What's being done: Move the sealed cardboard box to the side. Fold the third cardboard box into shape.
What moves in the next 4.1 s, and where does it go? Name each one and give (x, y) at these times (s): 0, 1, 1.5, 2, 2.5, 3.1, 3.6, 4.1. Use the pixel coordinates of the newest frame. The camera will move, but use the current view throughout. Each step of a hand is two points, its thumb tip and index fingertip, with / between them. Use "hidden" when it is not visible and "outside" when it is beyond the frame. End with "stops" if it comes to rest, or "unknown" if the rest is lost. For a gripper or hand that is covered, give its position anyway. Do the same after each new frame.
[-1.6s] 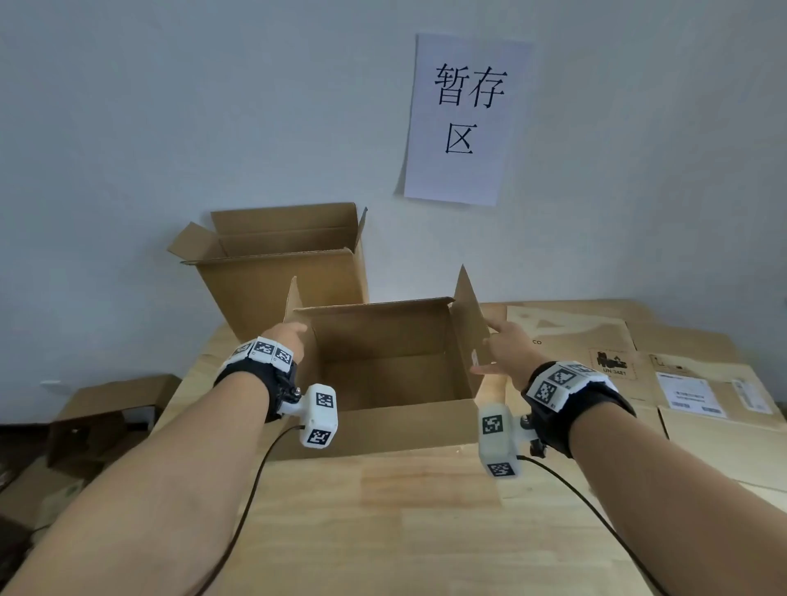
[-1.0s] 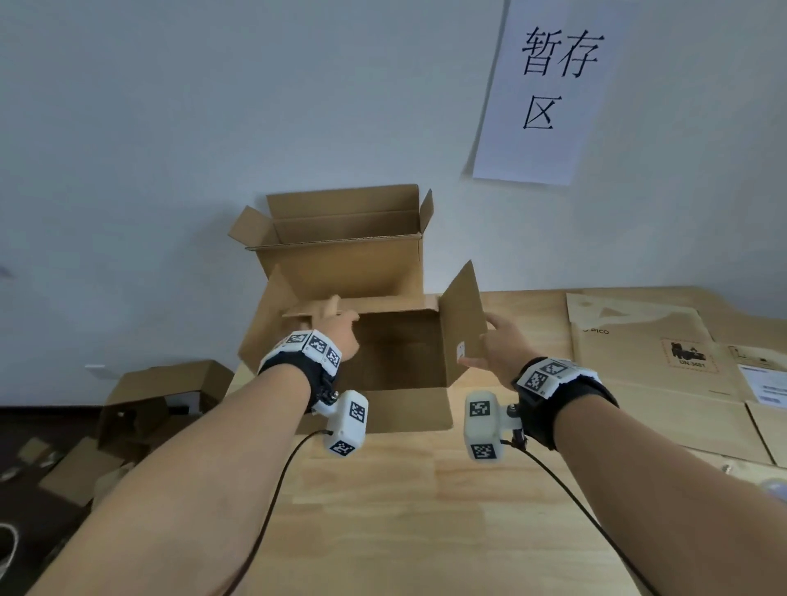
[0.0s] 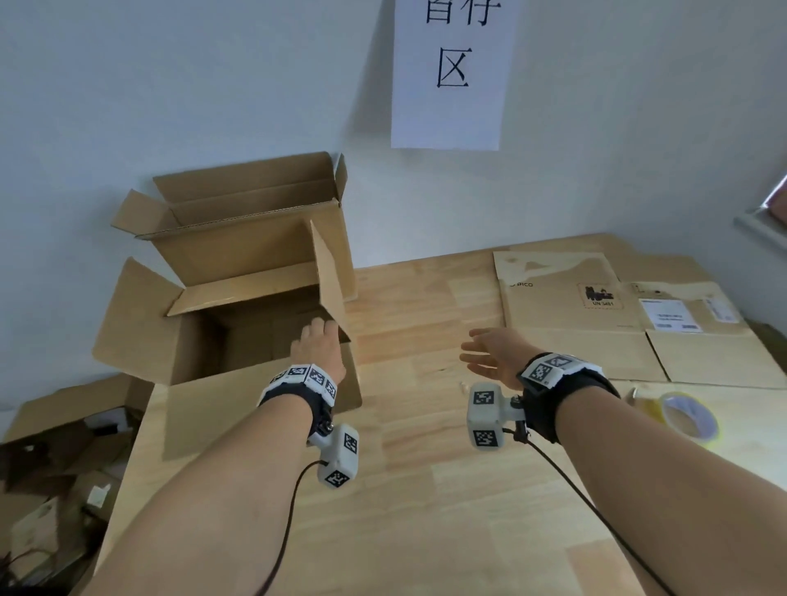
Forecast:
open brown cardboard box: (252, 338) outside stops
PICO cardboard box with labels: (627, 317) (627, 317) (627, 317) (621, 311) (625, 285) (637, 245) (691, 141) (682, 175)
left hand: (332, 357)/(336, 333) (562, 327)/(548, 348) (532, 323)/(522, 323) (537, 308)/(510, 322) (568, 269)/(547, 283) (622, 216)/(610, 231) (718, 60)/(691, 82) (781, 29)/outside
right hand: (480, 342)/(466, 336) (730, 366)/(705, 363) (720, 347)/(715, 355) (709, 349)/(706, 363) (727, 330)/(729, 334) (739, 289)/(730, 257) outside outside

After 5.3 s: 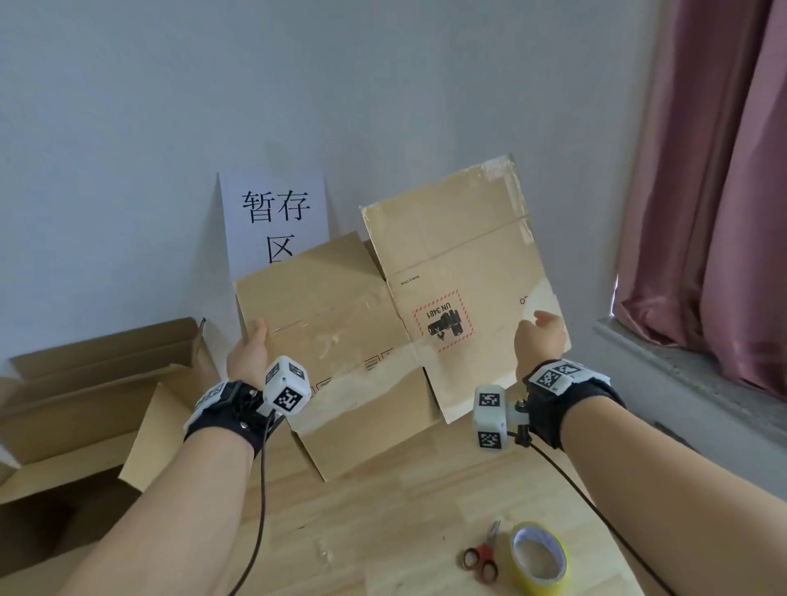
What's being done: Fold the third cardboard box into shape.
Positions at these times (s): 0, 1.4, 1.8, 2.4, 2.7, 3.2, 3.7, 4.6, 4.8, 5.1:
PICO cardboard box with labels: (400, 320) (406, 316) (403, 312) (413, 365) (398, 346) (387, 341) (395, 326) (393, 388) (385, 391) (385, 390)
left hand: (261, 317)/(249, 341) (423, 258)/(408, 290) (401, 302)/(407, 298) (380, 293)/(372, 282) (373, 258)/(375, 246) (334, 257)/(338, 247) (332, 266)/(330, 242) (311, 422)/(303, 404) (312, 430)/(311, 415) (321, 405)/(334, 362)
right hand: (533, 328)/(540, 313) (456, 294)/(453, 296) (427, 312)/(423, 307) (501, 355)/(504, 368) (497, 329)/(488, 333) (495, 295)/(485, 293) (488, 310)/(493, 288) (463, 400)/(458, 395) (461, 413)/(459, 409) (460, 410)/(459, 410)

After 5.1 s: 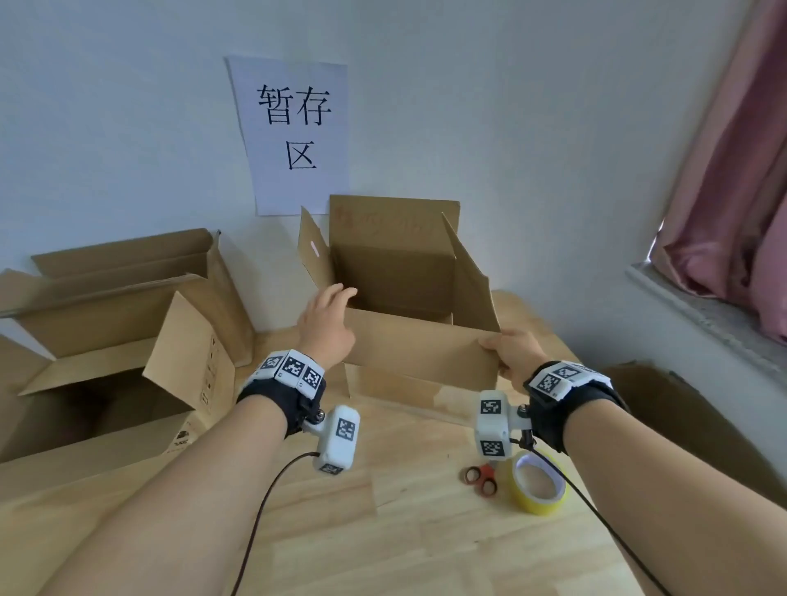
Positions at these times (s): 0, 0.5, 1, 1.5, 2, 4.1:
left hand: (337, 326)/(352, 284) (406, 394)/(428, 319) (381, 341)/(421, 313) (354, 296)/(378, 324) (357, 302)/(385, 329) (371, 324)/(395, 338)
right hand: (480, 343)/(480, 343) (484, 339)/(486, 348) (496, 305)/(494, 327) (480, 316)/(477, 331) (475, 330)/(473, 335) (463, 332)/(463, 339)

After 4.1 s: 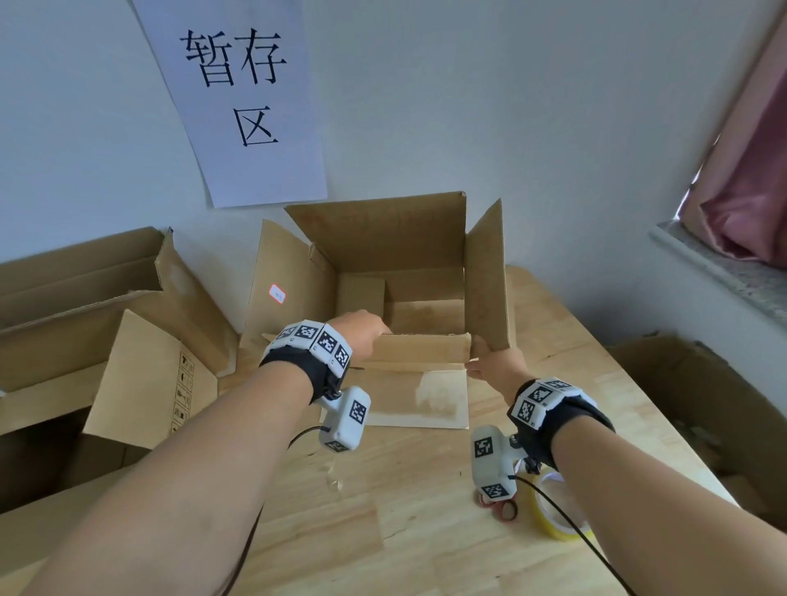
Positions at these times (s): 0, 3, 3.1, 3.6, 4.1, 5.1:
PICO cardboard box with labels: (393, 320) (411, 394) (414, 395) (413, 393) (415, 395) (404, 384)
left hand: (361, 345)/(390, 356) (375, 396)/(412, 410) (374, 397)/(413, 409) (371, 399)/(415, 404) (373, 396)/(416, 408) (297, 375)/(323, 343)
right hand: (472, 342)/(472, 347) (502, 412)/(494, 410) (498, 414)/(494, 394) (505, 434)/(469, 390) (482, 433)/(470, 392) (481, 441)/(483, 422)

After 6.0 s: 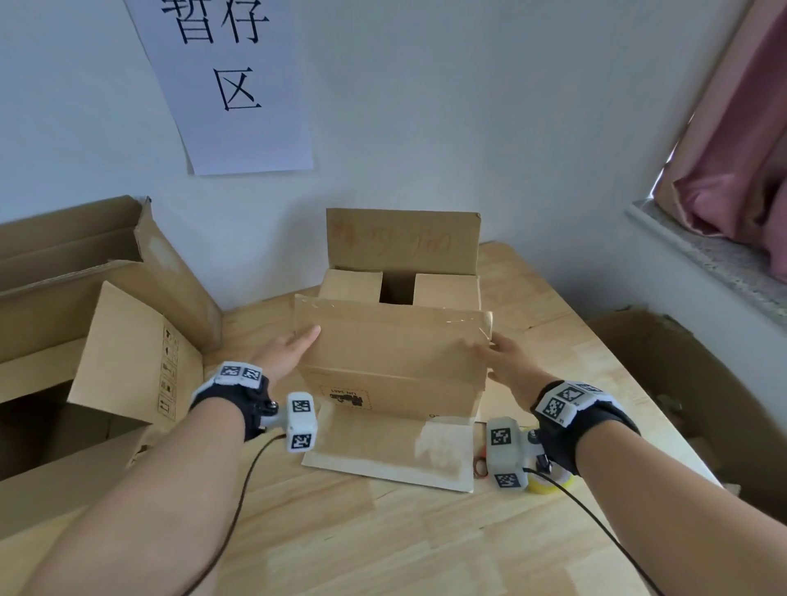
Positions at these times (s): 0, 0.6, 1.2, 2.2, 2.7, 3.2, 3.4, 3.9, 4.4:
PICO cardboard box with labels: (396, 350) (399, 363) (404, 362) (404, 357) (403, 368) (406, 367) (405, 374) (413, 391) (417, 392)
left hand: (325, 323)/(318, 337) (325, 368)/(311, 346) (371, 360)/(337, 325) (365, 365)/(341, 327) (355, 358)/(308, 327) (335, 316)/(313, 303) (324, 330)/(312, 316) (326, 351)/(316, 334) (386, 367)/(364, 322)
right hand: (467, 347)/(469, 343) (491, 362)/(493, 344) (491, 364)/(483, 354) (446, 228)/(462, 249) (468, 328)/(488, 312) (471, 329)/(477, 328) (474, 335)/(472, 332) (486, 345)/(490, 314) (476, 348)/(478, 322)

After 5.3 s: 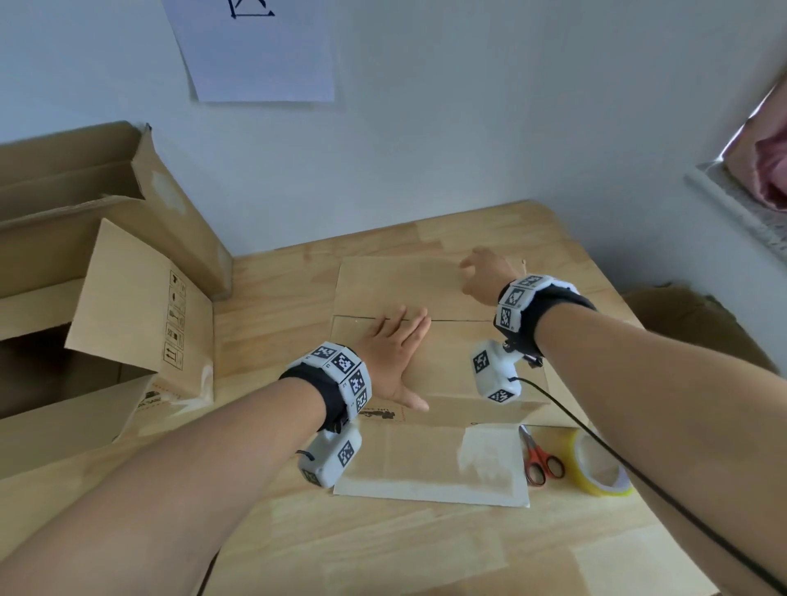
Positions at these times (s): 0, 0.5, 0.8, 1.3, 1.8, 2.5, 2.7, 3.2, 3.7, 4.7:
left hand: (428, 409)/(427, 317) (431, 409)/(432, 317) (434, 411)/(435, 318) (376, 316)/(336, 293) (372, 314)/(344, 290) (349, 306)/(342, 293) (347, 303)/(340, 292) (346, 306)/(341, 296) (414, 342)/(397, 287) (441, 411)/(437, 317)
right hand: (472, 286)/(460, 266) (448, 322)/(469, 264) (448, 336)/(466, 264) (449, 337)/(464, 263) (448, 335)/(461, 263) (533, 319)/(553, 295) (551, 320)/(531, 337) (539, 321)/(540, 308) (544, 330)/(530, 298) (546, 330)/(529, 302)

